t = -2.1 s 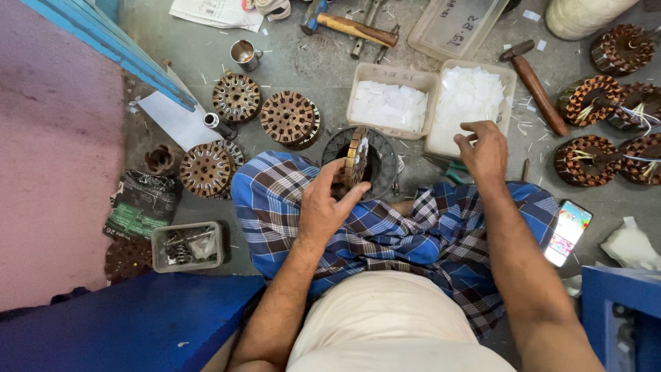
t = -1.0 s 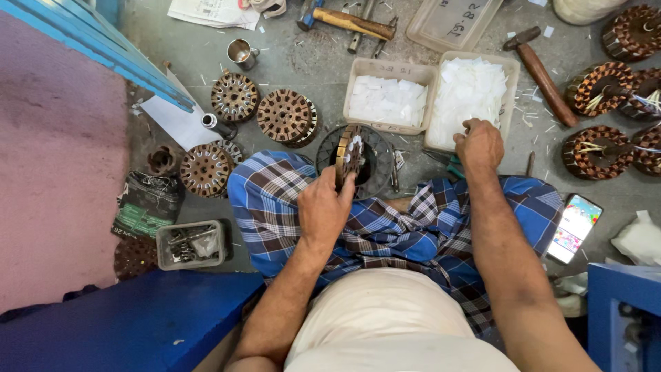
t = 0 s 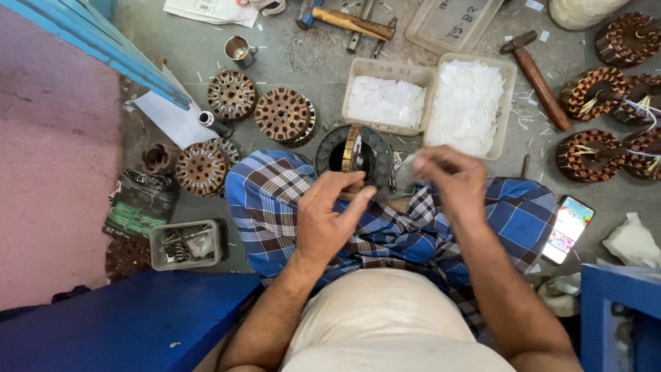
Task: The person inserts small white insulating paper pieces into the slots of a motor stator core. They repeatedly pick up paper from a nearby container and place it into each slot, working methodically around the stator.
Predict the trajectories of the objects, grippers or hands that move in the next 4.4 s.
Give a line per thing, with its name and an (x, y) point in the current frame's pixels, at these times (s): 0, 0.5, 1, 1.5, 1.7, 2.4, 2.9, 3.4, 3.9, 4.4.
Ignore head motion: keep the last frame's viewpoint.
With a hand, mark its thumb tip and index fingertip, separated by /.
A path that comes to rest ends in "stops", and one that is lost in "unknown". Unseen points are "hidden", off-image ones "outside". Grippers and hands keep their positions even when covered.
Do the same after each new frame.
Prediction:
small white insulating paper piece: (410, 160) (377, 206) (359, 192) (360, 158) (368, 159) (369, 170) (358, 185) (352, 196) (355, 157) hidden
left hand: (371, 191)/(362, 176) (375, 208)/(371, 205) (351, 195)/(349, 192) (342, 187)/(330, 160) (337, 182)/(327, 158) (349, 181)/(343, 163) (351, 189)/(350, 181) (349, 192)/(345, 188) (346, 178)/(342, 162) (344, 179)/(340, 163)
right hand: (418, 165)/(422, 155) (385, 206)/(384, 199) (365, 200)/(364, 186) (366, 168)/(366, 148) (376, 169)/(374, 149) (375, 172)/(374, 166) (367, 185)/(367, 181) (359, 207)/(353, 188) (360, 163)/(356, 155) (356, 160)/(356, 153)

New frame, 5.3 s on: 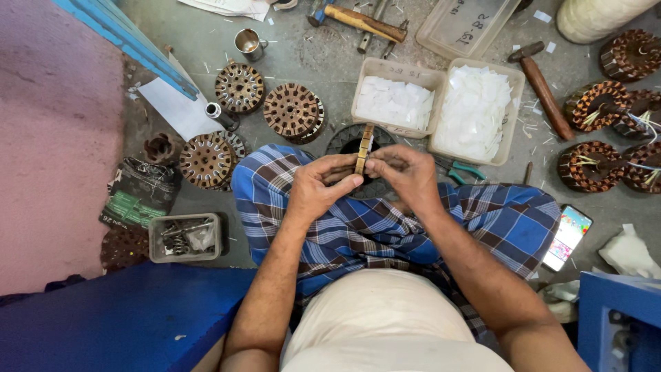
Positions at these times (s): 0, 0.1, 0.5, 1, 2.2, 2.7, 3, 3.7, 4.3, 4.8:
small white insulating paper piece: hidden hidden hidden hidden hidden hidden hidden (423, 166) (386, 204) (379, 210)
left hand: (359, 179)/(357, 156) (359, 180)/(357, 157) (360, 180)/(354, 155) (365, 187)/(354, 153) (365, 176)/(354, 158) (360, 178)/(353, 160) (366, 180)/(357, 161) (383, 193)/(380, 186) (380, 206)/(380, 201) (379, 206)/(377, 205)
right hand: (370, 164)/(371, 157) (371, 169)/(371, 159) (371, 172)/(372, 161) (378, 175)/(376, 158) (459, 142)/(464, 135) (469, 139)/(475, 125) (467, 139)/(474, 133) (437, 173)/(434, 172) (392, 205)/(393, 195) (385, 211)/(383, 199)

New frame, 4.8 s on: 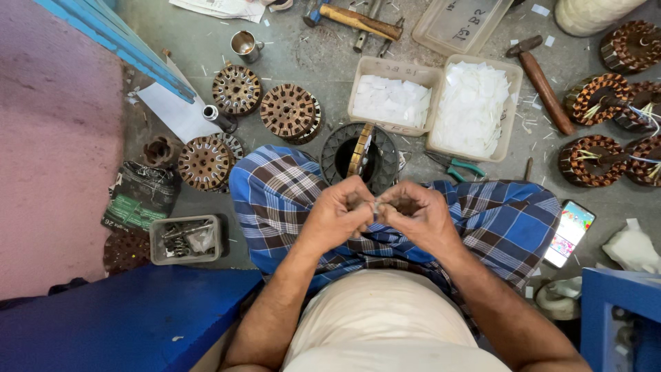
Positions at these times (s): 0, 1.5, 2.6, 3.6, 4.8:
small white insulating paper piece: (375, 209) (365, 158) hidden hidden hidden
left hand: (374, 205)/(373, 205) (352, 174)/(352, 156) (351, 180)/(350, 156) (355, 183)/(352, 157) (359, 179)/(349, 165)
right hand: (381, 210)/(380, 198) (371, 163)/(370, 156) (365, 169)/(364, 160) (367, 167)/(368, 159) (459, 129)/(468, 119)

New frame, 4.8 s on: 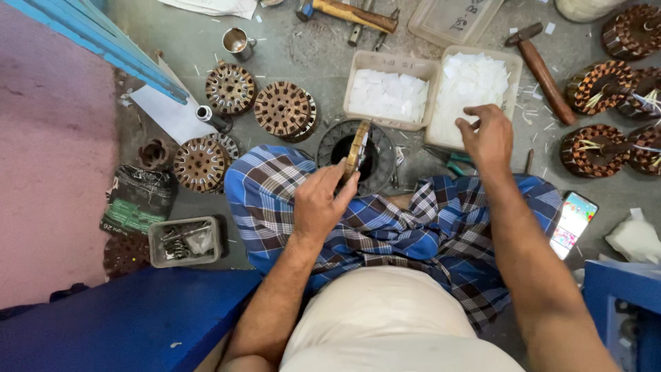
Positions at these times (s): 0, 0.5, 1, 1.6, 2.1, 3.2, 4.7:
small white insulating paper piece: hidden hidden (393, 181) (377, 193) (369, 195) hidden hidden
left hand: (356, 175)/(346, 161) (356, 177)/(342, 155) (375, 186)/(380, 184) (373, 199)/(372, 193) (363, 195)/(363, 190) (351, 179)/(350, 157) (349, 175)/(347, 156)
right hand: (458, 122)/(466, 111) (466, 119)/(471, 115) (405, 181)/(405, 176) (384, 198)/(386, 193) (374, 205)/(371, 188) (362, 156)/(366, 153) (364, 166)/(363, 159)

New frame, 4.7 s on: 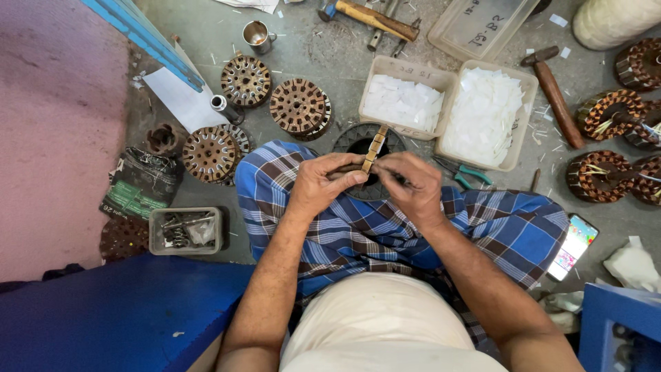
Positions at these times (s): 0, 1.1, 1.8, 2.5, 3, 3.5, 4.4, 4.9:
small white insulating paper piece: hidden hidden hidden (428, 166) (397, 210) (384, 175) (382, 162) (380, 155)
left hand: (362, 177)/(362, 158) (371, 181)/(359, 165) (366, 176)/(355, 158) (395, 194)/(392, 180) (397, 211)/(392, 209) (370, 178)/(366, 172) (372, 176)/(367, 152) (370, 178)/(367, 153)
right hand: (378, 170)/(378, 162) (470, 130)/(475, 120) (481, 135)/(487, 120) (434, 174)/(441, 163) (403, 210)/(406, 204) (391, 183)/(392, 171) (384, 159)/(386, 152) (388, 161)/(387, 154)

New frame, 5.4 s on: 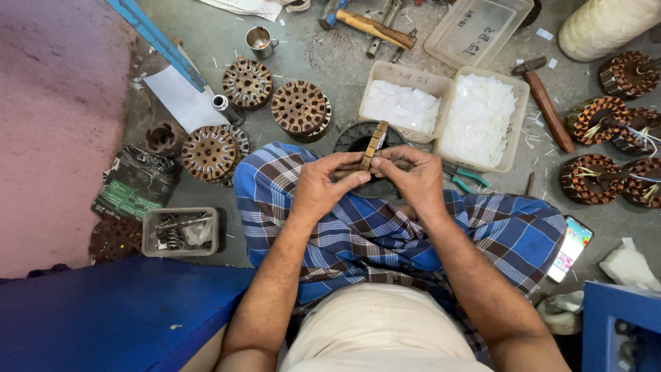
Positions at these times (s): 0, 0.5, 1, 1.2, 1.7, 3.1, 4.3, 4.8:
small white insulating paper piece: hidden hidden hidden hidden hidden (456, 151) (383, 168) hidden
left hand: (366, 178)/(364, 154) (368, 181)/(363, 157) (371, 186)/(355, 158) (368, 176)/(360, 166) (376, 151)/(357, 160) (368, 173)/(357, 163) (366, 181)/(360, 164) (370, 181)/(367, 159)
right hand: (379, 161)/(379, 155) (379, 171)/(380, 161) (428, 150)/(428, 141) (464, 141)/(476, 128) (454, 148)/(464, 137) (455, 149)/(459, 140) (389, 176)/(389, 165) (384, 165)/(386, 156)

